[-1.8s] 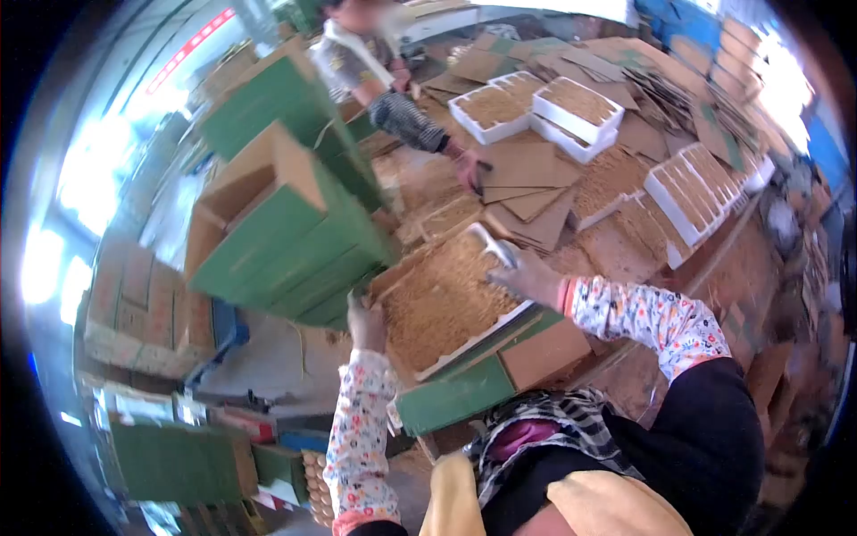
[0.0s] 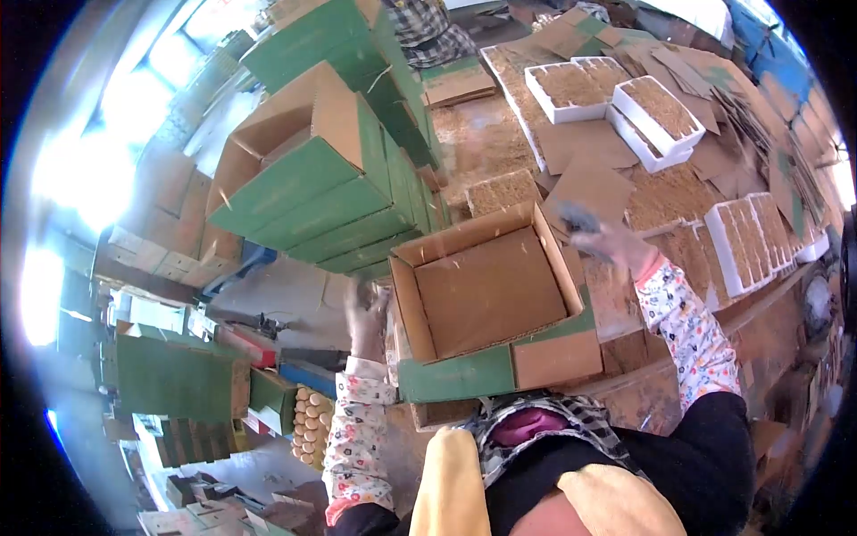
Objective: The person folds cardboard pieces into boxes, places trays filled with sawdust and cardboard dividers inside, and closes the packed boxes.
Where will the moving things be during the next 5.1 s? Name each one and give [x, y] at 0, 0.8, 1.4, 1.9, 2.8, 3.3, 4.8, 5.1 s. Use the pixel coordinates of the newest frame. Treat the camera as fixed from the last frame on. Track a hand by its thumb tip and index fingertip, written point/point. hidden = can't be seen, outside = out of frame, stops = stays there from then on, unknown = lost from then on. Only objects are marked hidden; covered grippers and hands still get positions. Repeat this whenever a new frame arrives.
green and brown cardboard box: [485, 284] [318, 67] [250, 136] stops
green and brown cardboard box: [498, 364] [498, 364] [465, 330] [451, 294] [470, 331] [483, 290] [443, 327] [439, 328]
left hand: [400, 293]/[399, 284] [236, 234]/[223, 229] [372, 296]/[349, 298] [324, 269]/[333, 266] [425, 311]/[389, 289] [396, 351]/[383, 329] [383, 313]/[363, 289] [377, 315]/[360, 292]
right hand: [563, 249]/[551, 219] [478, 110]/[484, 76] [547, 237]/[552, 217] [593, 222]/[597, 205] [529, 304]/[531, 257] [556, 272]/[547, 243] [501, 227]/[501, 230] [530, 202]/[531, 199]

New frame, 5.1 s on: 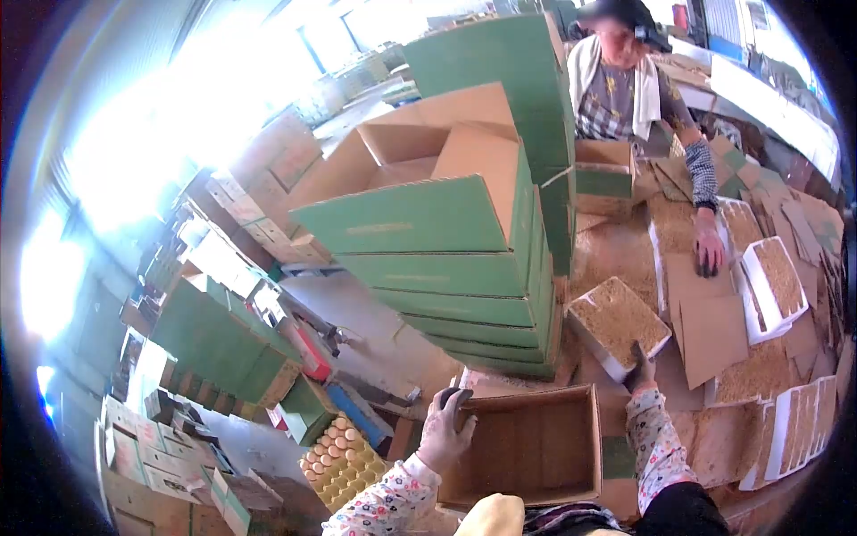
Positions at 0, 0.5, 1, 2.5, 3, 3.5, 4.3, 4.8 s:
green and brown cardboard box: [520, 446] [558, 429] [576, 440] [584, 437] [585, 425] [572, 113] [385, 128] [385, 128]
green and brown cardboard box: [616, 458] [616, 458] [616, 458] [616, 458] [616, 458] [616, 458] [523, 458] [615, 479]
white foam tray of sawdust: [617, 326] [643, 398] [584, 426] hidden hidden hidden hidden hidden
brown cardboard divider sheet: [712, 335] hidden hidden [586, 409] hidden hidden hidden hidden
left hand: [472, 418]/[466, 392] [513, 356]/[520, 353] [520, 370]/[526, 367] [555, 431]/[568, 415] [542, 411]/[530, 402] [325, 239]/[310, 219] [453, 434]/[454, 422] [514, 470]/[514, 470]
right hand: [641, 345]/[642, 341] [717, 404]/[701, 391] [625, 432]/[645, 395] [613, 415]/[614, 387] [630, 424]/[628, 411] [482, 353]/[481, 294] [634, 457]/[651, 438] [673, 495]/[671, 487]

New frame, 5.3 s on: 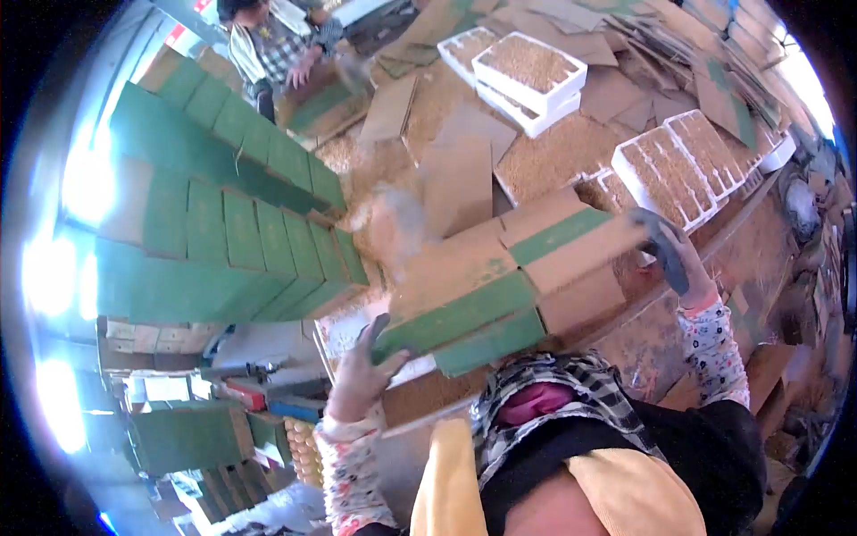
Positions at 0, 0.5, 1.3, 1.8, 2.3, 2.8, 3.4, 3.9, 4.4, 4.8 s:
green and brown cardboard box: [509, 275] [470, 245] [515, 256] [510, 252] [490, 287] [504, 266] [486, 250] [481, 253] [505, 270] [478, 267]
white foam tray of sawdust: [662, 181] [662, 181] [662, 181] [662, 181] [662, 181] [662, 181] [662, 181] [645, 157] [496, 190] [482, 252]
left hand: [409, 349]/[388, 319] [359, 319]/[317, 289] [497, 332]/[476, 271] [471, 307]/[467, 261] [444, 273]/[382, 250] [430, 336]/[420, 313] [418, 248]/[398, 217] [412, 243]/[386, 218] [391, 206]/[410, 200] [408, 242]/[406, 230]
right hand: [649, 231]/[637, 214] [635, 184]/[634, 161] [540, 205]/[546, 167] [552, 209]/[551, 185] [520, 235]/[508, 199] [566, 181]/[543, 192] [692, 217]/[699, 221] [669, 191]/[659, 185] [557, 161]/[547, 161] [523, 230]/[531, 194]

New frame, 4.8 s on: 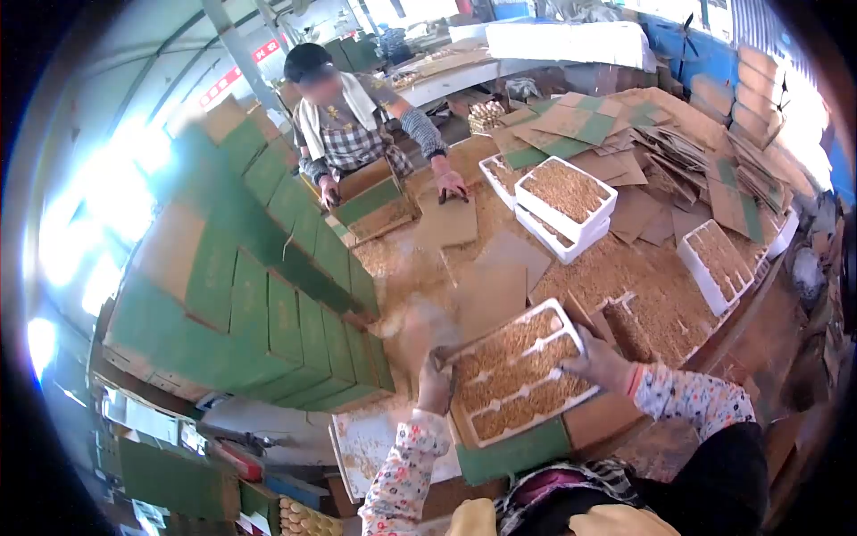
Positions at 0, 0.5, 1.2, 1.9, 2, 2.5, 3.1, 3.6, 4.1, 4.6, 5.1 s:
green and brown cardboard box: [516, 389] [523, 365] [539, 398] [518, 358] [520, 366] [224, 172] [159, 342] hidden hidden hidden hidden
green and brown cardboard box: [542, 442] [542, 442] [542, 442] [542, 442] [542, 442] [542, 442] [542, 442] [542, 442] [542, 442] [549, 403] [544, 333]
brown cardboard divider sheet: [516, 255] [508, 249] [524, 339] hidden hidden hidden hidden hidden hidden hidden hidden
stack of green cardboard boxes: [248, 322] [248, 322] [248, 322] [248, 322] [248, 322] [248, 322] [248, 322] [259, 326] [250, 295] stops
left hand: [452, 361]/[450, 349] [447, 365]/[444, 354] [524, 392]/[511, 354] [491, 388]/[472, 390] [482, 388]/[474, 388] [141, 351]/[114, 362] [170, 384]/[177, 367] [315, 384]/[323, 381] [364, 406]/[371, 402] [473, 397]/[460, 393] [456, 346]/[451, 343]
right hand: [564, 359]/[572, 325] [518, 239]/[521, 231] [568, 303]/[568, 288] [549, 335]/[543, 320] [559, 336]/[550, 325] [338, 170]/[326, 164] [143, 236]/[143, 235] [270, 237]/[264, 220] [324, 304]/[303, 272] [621, 363]/[628, 341] [665, 261]/[659, 250]

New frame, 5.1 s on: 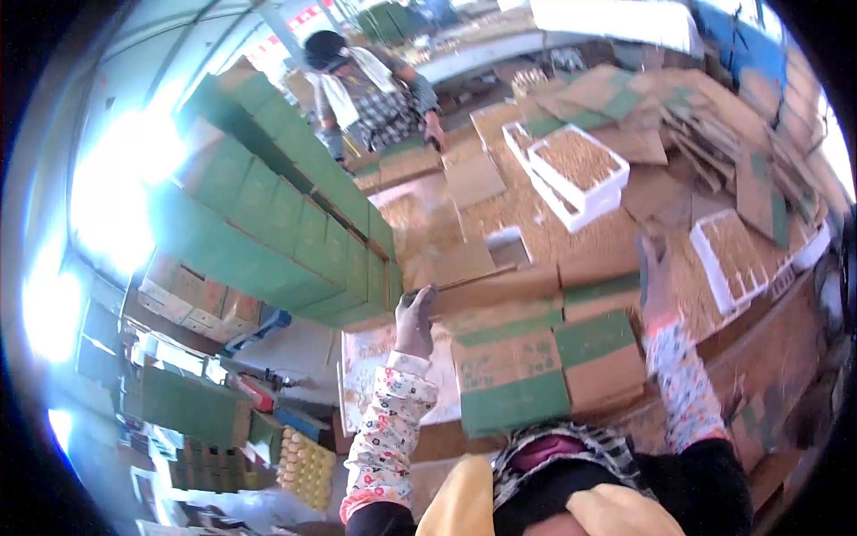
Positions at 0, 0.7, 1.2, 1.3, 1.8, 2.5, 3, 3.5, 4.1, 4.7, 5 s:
green and brown cardboard box: [536, 295] [555, 306] [568, 308] [571, 282] [544, 314] [548, 314] [553, 339] [557, 318] [535, 329] [556, 299] [556, 299]
white foam tray of sawdust: [728, 259] [728, 259] [728, 259] [728, 259] [728, 259] [691, 237] [544, 286] [528, 329] [528, 329] hidden hidden
brown cardboard divider sheet: hidden hidden hidden hidden [647, 184] [647, 184] [647, 184] [647, 184] [589, 245] [551, 300] [564, 295]
left hand: [428, 287]/[426, 285] [516, 320]/[485, 297] [515, 332]/[516, 325] [520, 346]/[509, 315] [495, 296]/[486, 272] [493, 294]/[475, 274] [478, 255]/[502, 257] [483, 286]/[481, 278] [489, 269]/[485, 267] [524, 318]/[525, 303] [493, 300]/[487, 284]
right hand: [647, 235]/[648, 226] [601, 255]/[594, 248] [656, 276]/[618, 280] [653, 229]/[611, 241] [683, 261]/[698, 240] [725, 266]/[715, 257] [593, 276]/[589, 264] [650, 207]/[652, 198] [573, 294]/[576, 291] [569, 311]/[573, 271] [623, 253]/[613, 237]

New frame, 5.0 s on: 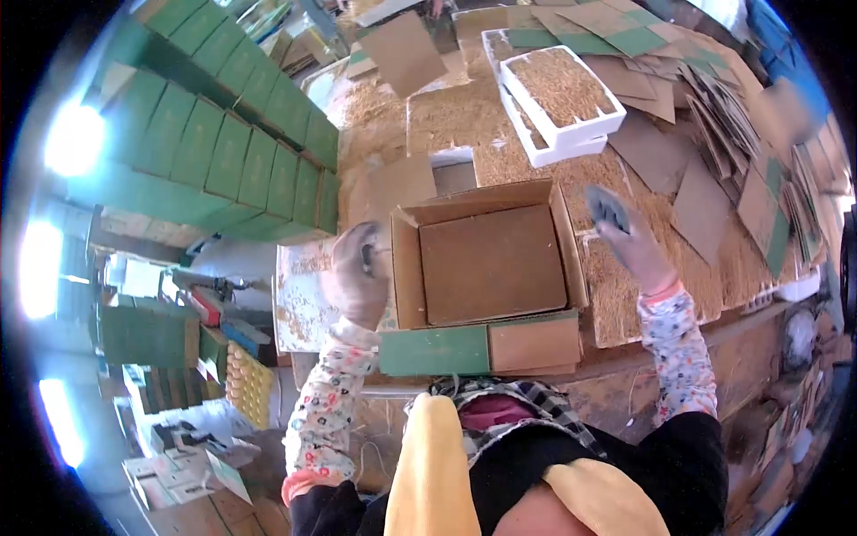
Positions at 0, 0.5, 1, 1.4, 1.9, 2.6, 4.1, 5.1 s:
green and brown cardboard box: [489, 257] [465, 276] [340, 264] [299, 285] stops
green and brown cardboard box: [482, 348] [482, 348] [482, 348] [482, 348] [482, 348] [472, 275] [454, 242] [466, 256]
brown cardboard divider sheet: [491, 264] [382, 274] [318, 280] [287, 283] [296, 285] stops
left hand: [402, 253]/[398, 232] [392, 281]/[401, 276] [303, 250]/[310, 245] [245, 344]/[251, 319] [185, 384]/[188, 364] unknown
right hand: [583, 232]/[576, 205] [534, 276]/[529, 272] [399, 259]/[400, 261] [330, 266]/[331, 264] [381, 321]/[376, 307] [517, 311]/[512, 300] [558, 246]/[577, 221] [594, 252]/[529, 248]

